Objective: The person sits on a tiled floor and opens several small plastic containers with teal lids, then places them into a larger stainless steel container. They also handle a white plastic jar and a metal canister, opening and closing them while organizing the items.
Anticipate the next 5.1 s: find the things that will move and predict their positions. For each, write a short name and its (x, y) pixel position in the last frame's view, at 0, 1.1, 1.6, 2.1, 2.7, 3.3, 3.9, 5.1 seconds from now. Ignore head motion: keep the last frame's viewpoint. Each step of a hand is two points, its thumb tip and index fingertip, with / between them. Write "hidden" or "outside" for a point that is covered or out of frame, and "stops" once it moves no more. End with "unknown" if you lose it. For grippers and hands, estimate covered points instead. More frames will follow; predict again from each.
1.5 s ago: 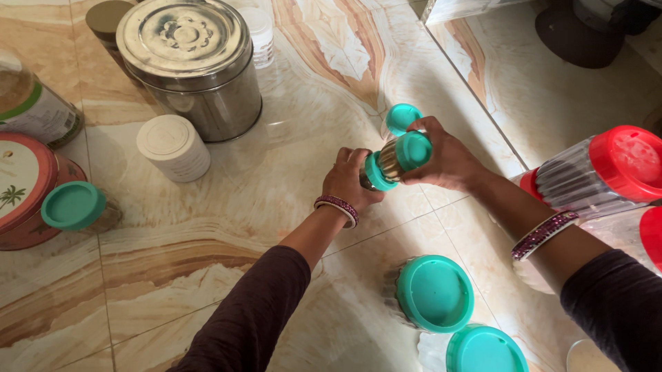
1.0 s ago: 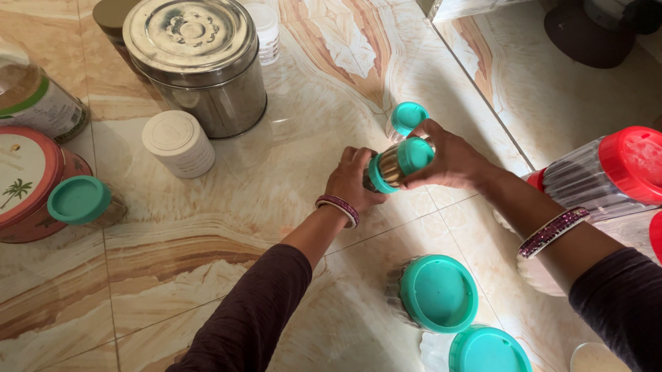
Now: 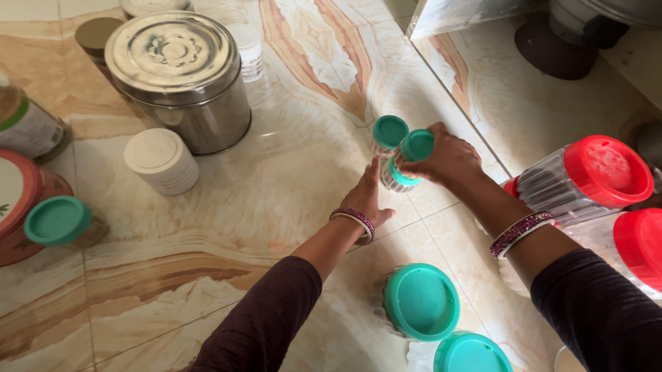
small ribbed jar with teal lid, tan contents: (412, 152) (427, 156) stops
small ribbed jar with teal lid: (65, 223) (65, 223) (65, 223) (120, 221) (192, 236) (249, 250) (240, 252) (244, 248)
left hand: (391, 215)/(372, 158) (307, 213)/(278, 143) (141, 205)/(114, 153) (122, 251)/(97, 203) (205, 270)/(174, 212) (243, 262)/(237, 224) (247, 273)/(231, 231) (253, 277)/(238, 224)
right hand: (401, 173)/(435, 131) (343, 150)/(363, 122) (161, 226)/(167, 197) (165, 241)/(170, 207) (176, 257)/(210, 214) (231, 265)/(256, 231) (228, 279)/(242, 231) (249, 278)/(244, 227)

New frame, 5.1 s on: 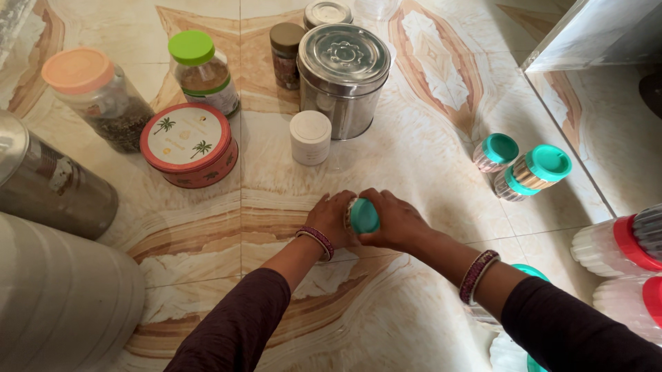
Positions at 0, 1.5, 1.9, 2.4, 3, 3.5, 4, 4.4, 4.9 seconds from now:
small ribbed jar with teal lid: (361, 216) (358, 214) (358, 212) (362, 214) (367, 222) (370, 218) (373, 224) (369, 221) (368, 208)
right hand: (363, 240)/(364, 198) (356, 235)/(366, 196) (357, 232)/(367, 198) (367, 236)/(367, 196) (389, 233)/(354, 215) (366, 236)/(370, 195) (365, 227)/(383, 228) (371, 243)/(370, 202) (368, 232)/(369, 191)

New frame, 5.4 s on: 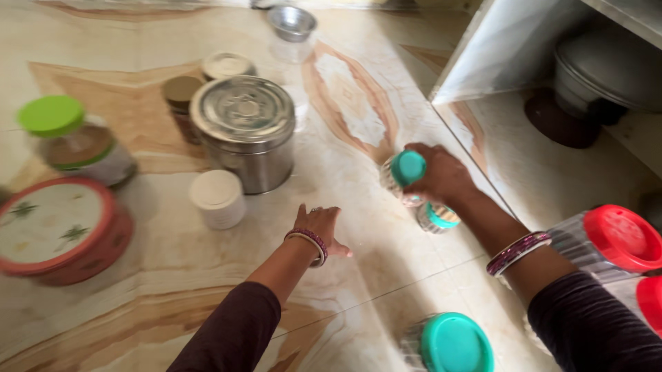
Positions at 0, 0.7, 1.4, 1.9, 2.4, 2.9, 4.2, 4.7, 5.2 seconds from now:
small ribbed jar with teal lid: (403, 172) (429, 159) (423, 162) (423, 179) stops
white plastic jar: (218, 198) (218, 198) (218, 198) (218, 198) (218, 198) (216, 192) (263, 271) (268, 273) (275, 273)
left hand: (349, 258)/(336, 209) (354, 246)/(344, 220) (353, 247)/(342, 222) (339, 263)/(333, 229) (250, 226)/(250, 198) (198, 251)/(174, 197) (267, 314)/(252, 256) (273, 311)/(257, 251) (273, 310)/(264, 245)
right hand: (407, 196)/(408, 146) (426, 178)/(430, 142) (415, 181)/(428, 146) (395, 183)/(411, 135) (265, 222)/(261, 177) (199, 223)/(219, 179) (250, 296)/(276, 240) (267, 304)/(275, 243) (275, 309)/(270, 231)

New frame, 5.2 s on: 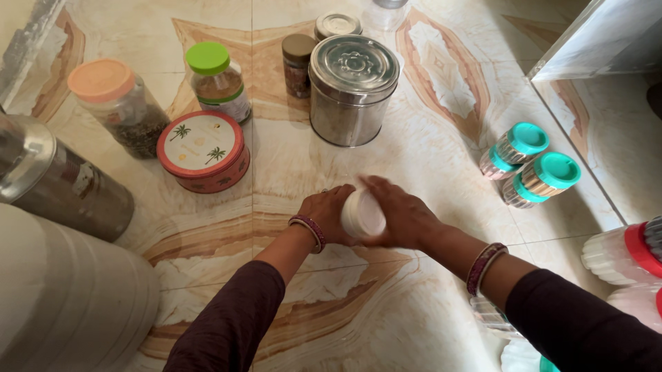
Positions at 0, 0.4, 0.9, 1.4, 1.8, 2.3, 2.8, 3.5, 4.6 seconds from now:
right hand: (363, 242)/(366, 177) (354, 212)/(380, 202) (374, 242)/(358, 191) (377, 221)/(380, 181) (358, 238)/(361, 182) (352, 227)/(371, 196) (358, 242)/(351, 177) (349, 214)/(376, 212) (357, 232)/(356, 175)

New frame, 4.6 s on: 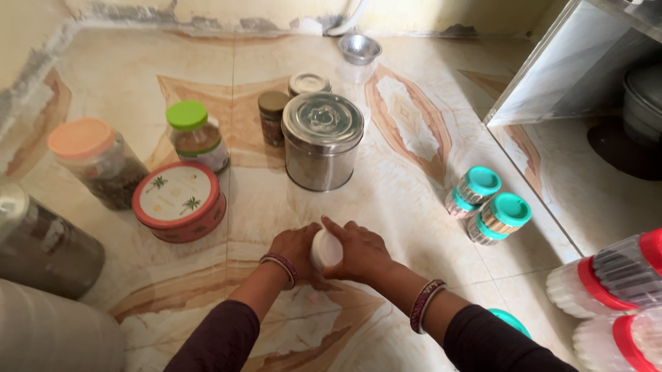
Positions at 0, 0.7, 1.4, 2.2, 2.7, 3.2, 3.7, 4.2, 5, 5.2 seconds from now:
white plastic jar: (326, 250) (390, 186) (401, 197) (409, 187) (413, 150) (424, 150) stops
large steel canister: (321, 157) (321, 157) (321, 157) (321, 157) (321, 157) (321, 157) (305, 149) (294, 149) (300, 102) (300, 102)
embossed steel canister lid: (323, 120) (323, 120) (323, 120) (323, 120) (323, 120) (323, 120) (317, 128) (315, 147) (316, 143) (320, 144)
left hand: (325, 291)/(319, 234) (345, 209)/(365, 181) (368, 197)/(379, 183) (384, 191)/(392, 187) (369, 155)/(384, 145) (368, 134)/(369, 101) (323, 133)/(330, 105) (324, 149)/(318, 137) (299, 137)/(285, 148) (311, 130)/(285, 145)
right hand: (328, 275)/(325, 217) (387, 207)/(395, 160) (392, 210)/(408, 178) (406, 210)/(409, 189) (414, 160)/(425, 150) (369, 143)/(396, 139) (332, 139)/(350, 126) (334, 150)/(346, 145) (341, 155)/(350, 159) (344, 151)/(349, 160)

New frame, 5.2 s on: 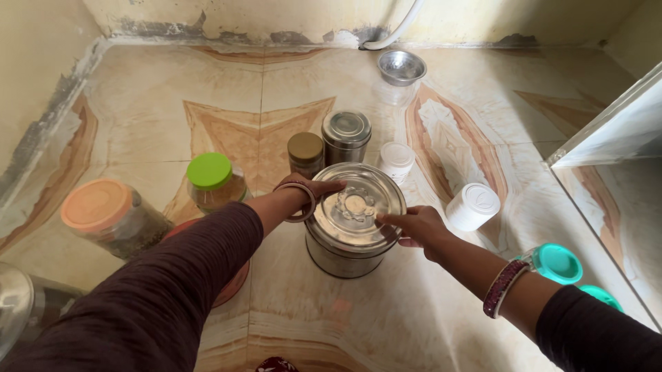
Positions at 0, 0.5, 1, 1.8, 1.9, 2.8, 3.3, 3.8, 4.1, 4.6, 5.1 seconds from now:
large steel canister: (349, 252) (349, 252) (349, 252) (350, 234) (353, 233) (336, 240) stops
embossed steel canister lid: (355, 207) (358, 161) (318, 123) (322, 121) (324, 129) (360, 204) (356, 209) (357, 209) (356, 207) (336, 204) (330, 188)
left hand: (344, 185)/(314, 195) (350, 129)/(327, 147) (305, 85)/(282, 109) (310, 85)/(293, 101) (315, 91)/(289, 109) (354, 173)/(323, 184) (344, 177)/(323, 162) (341, 174)/(331, 177) (341, 171)/(331, 174) (359, 214)/(334, 162) (357, 237)/(358, 175)
right hand: (383, 218)/(387, 223) (401, 161)/(400, 176) (394, 228)/(402, 234) (393, 248)/(389, 240) (393, 243)/(388, 236) (396, 187)/(401, 202) (385, 188)/(399, 203) (387, 178)/(386, 183) (385, 175)/(381, 183) (383, 180)/(372, 195) (379, 172)/(399, 160)

